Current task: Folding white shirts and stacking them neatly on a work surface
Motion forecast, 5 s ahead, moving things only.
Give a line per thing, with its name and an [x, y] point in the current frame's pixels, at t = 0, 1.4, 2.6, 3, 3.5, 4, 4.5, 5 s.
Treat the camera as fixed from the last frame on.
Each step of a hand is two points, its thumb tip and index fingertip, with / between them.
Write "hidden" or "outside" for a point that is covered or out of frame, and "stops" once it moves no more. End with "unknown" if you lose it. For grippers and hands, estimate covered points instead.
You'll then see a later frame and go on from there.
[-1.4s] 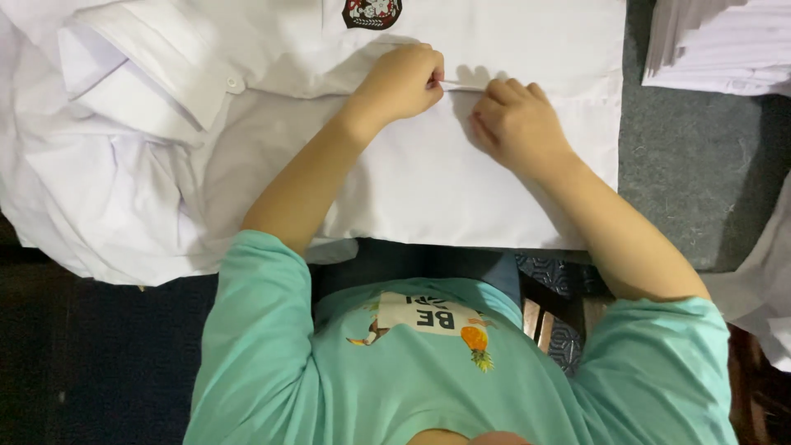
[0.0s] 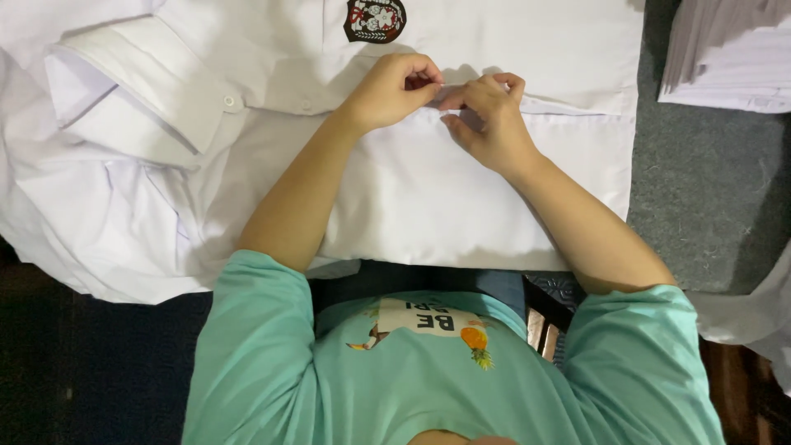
left hand: [438, 88]/[441, 91] [445, 108]/[449, 105] [440, 106]/[440, 104] [439, 111]/[445, 105] [436, 114]/[442, 108] [462, 127]/[468, 113] [460, 123]/[483, 118] [504, 127]/[514, 110]
right hand: [449, 121]/[443, 113] [454, 101]/[455, 101] [456, 103]/[456, 99] [503, 106]/[516, 99] [605, 116]/[597, 109] [558, 138]/[572, 143] [534, 125]/[535, 119] [523, 117]/[536, 131]

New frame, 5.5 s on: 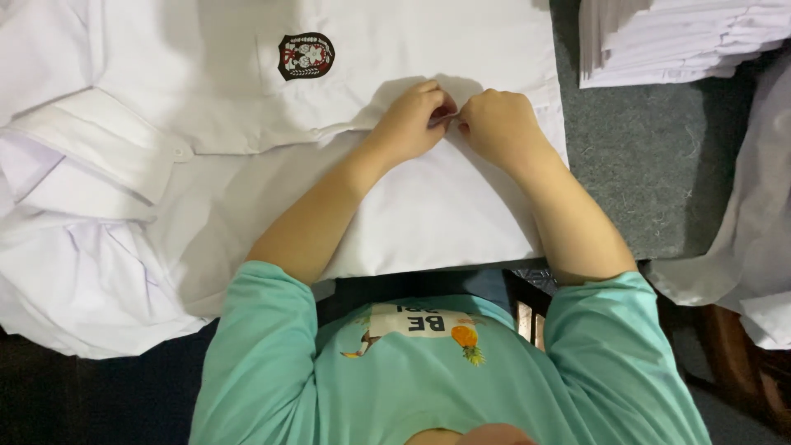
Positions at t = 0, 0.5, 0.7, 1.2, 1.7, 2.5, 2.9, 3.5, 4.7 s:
left hand: [446, 118]/[453, 115] [439, 111]/[442, 109] [436, 110]/[440, 108] [440, 107]/[446, 107] [448, 103]/[448, 103] [447, 100]/[452, 103] [445, 105]/[451, 108] [443, 113]/[446, 113] [449, 118]/[448, 111]
right hand: [464, 120]/[475, 125] [458, 116]/[464, 118] [458, 119]/[460, 116] [466, 126]/[456, 125] [464, 114]/[468, 125] [465, 106]/[476, 117] [461, 105]/[475, 108] [458, 113]/[471, 112] [469, 114]/[468, 118]

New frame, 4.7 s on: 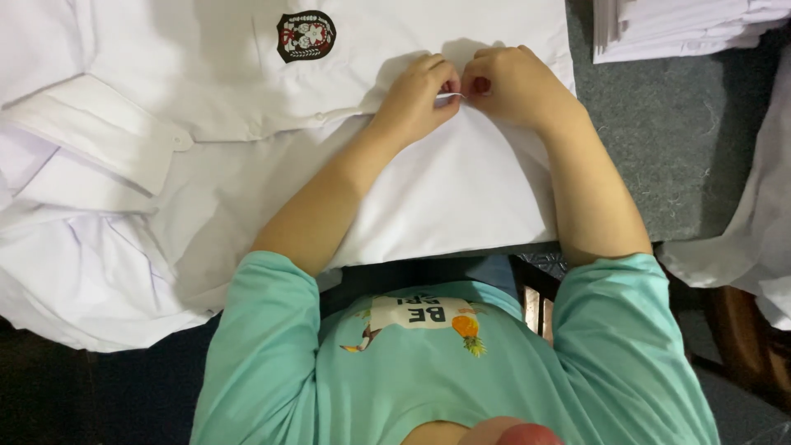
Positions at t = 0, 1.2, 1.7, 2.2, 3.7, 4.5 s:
white shirt with pocket badge: [340, 120] [341, 118] [336, 114] [337, 116] [340, 122] [362, 118]
left hand: [454, 101]/[453, 94] [479, 117]/[497, 93] [504, 98]/[531, 79] [549, 76]/[567, 58] [290, 119]/[220, 94] [284, 12]/outside
right hand: [475, 97]/[475, 101] [566, 118]/[569, 112] [554, 96]/[565, 94] [575, 91]/[587, 73] [565, 81]/[559, 74] outside

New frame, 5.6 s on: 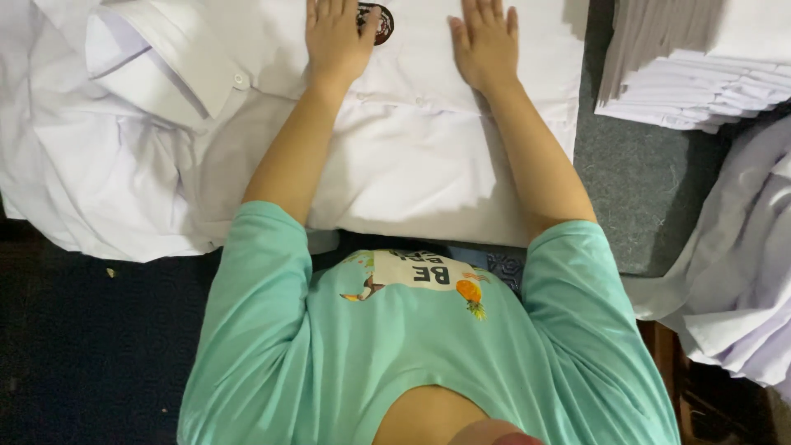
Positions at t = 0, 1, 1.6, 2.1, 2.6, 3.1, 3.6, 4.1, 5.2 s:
white shirt with pocket badge: [389, 101] [389, 101] [389, 101] [389, 101] [389, 101] [375, 120] [373, 116] [375, 120] [373, 122]
left hand: [377, 8]/outside [377, 59]/[356, 16] [343, 170]/[323, 119] [286, 165]/[262, 131] [213, 170]/[180, 150] [176, 177]/[173, 164] [192, 160]/[175, 167] [184, 159]/[173, 175] [190, 171]/[186, 189]
right hand: [455, 19]/outside [432, 52]/[448, 16] [401, 181]/[411, 132] [495, 174]/[514, 147] [424, 193]/[433, 153] [421, 195]/[429, 158] [509, 168]/[556, 150] [282, 215]/[278, 165] [552, 172]/[573, 171]

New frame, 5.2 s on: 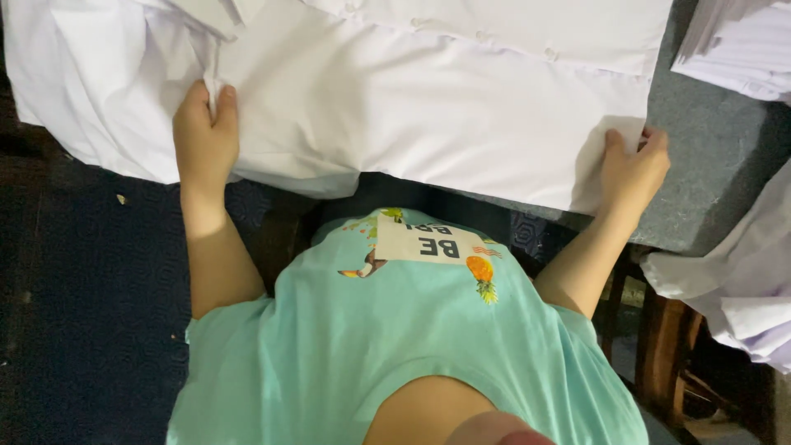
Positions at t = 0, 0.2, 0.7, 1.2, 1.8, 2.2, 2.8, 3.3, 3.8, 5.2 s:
white shirt with pocket badge: [426, 56] [417, 63] [407, 81] [408, 71] [460, 135] [446, 132] [495, 130] [475, 99] stops
left hand: [227, 89]/[222, 110] [194, 79]/[193, 83] [218, 121]/[221, 150] [290, 155]/[300, 156] [316, 73]/[315, 104] [316, 130]/[312, 116] [330, 2]/[335, 1] outside outside [332, 175]/[308, 128]
right hand: [615, 132]/[638, 133] [613, 155]/[626, 168] [630, 103]/[642, 107] [629, 27]/[632, 35] [622, 253]/[634, 256] [582, 66]/[603, 44] [733, 50]/[748, 45] [657, 76]/[714, 49] [651, 46]/[699, 32] [691, 35]/[750, 18]

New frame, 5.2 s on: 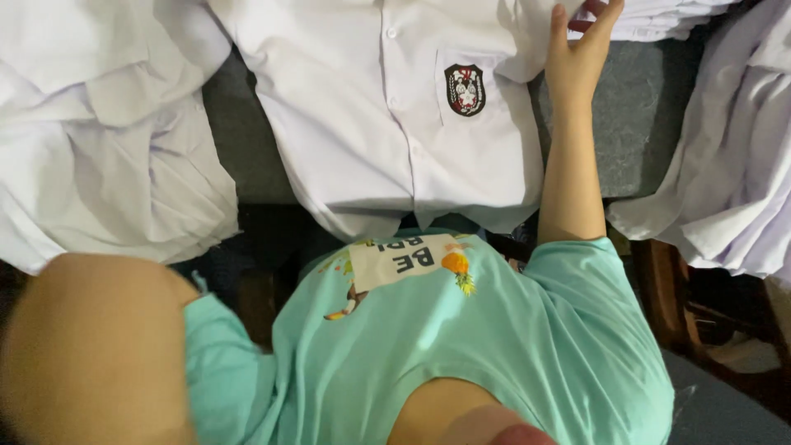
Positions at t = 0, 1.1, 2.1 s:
white shirt with pocket badge: [399, 114] [377, 124] [384, 139]
right hand: [564, 7]/outside [613, 23]/[615, 33] [515, 68]/[529, 41]

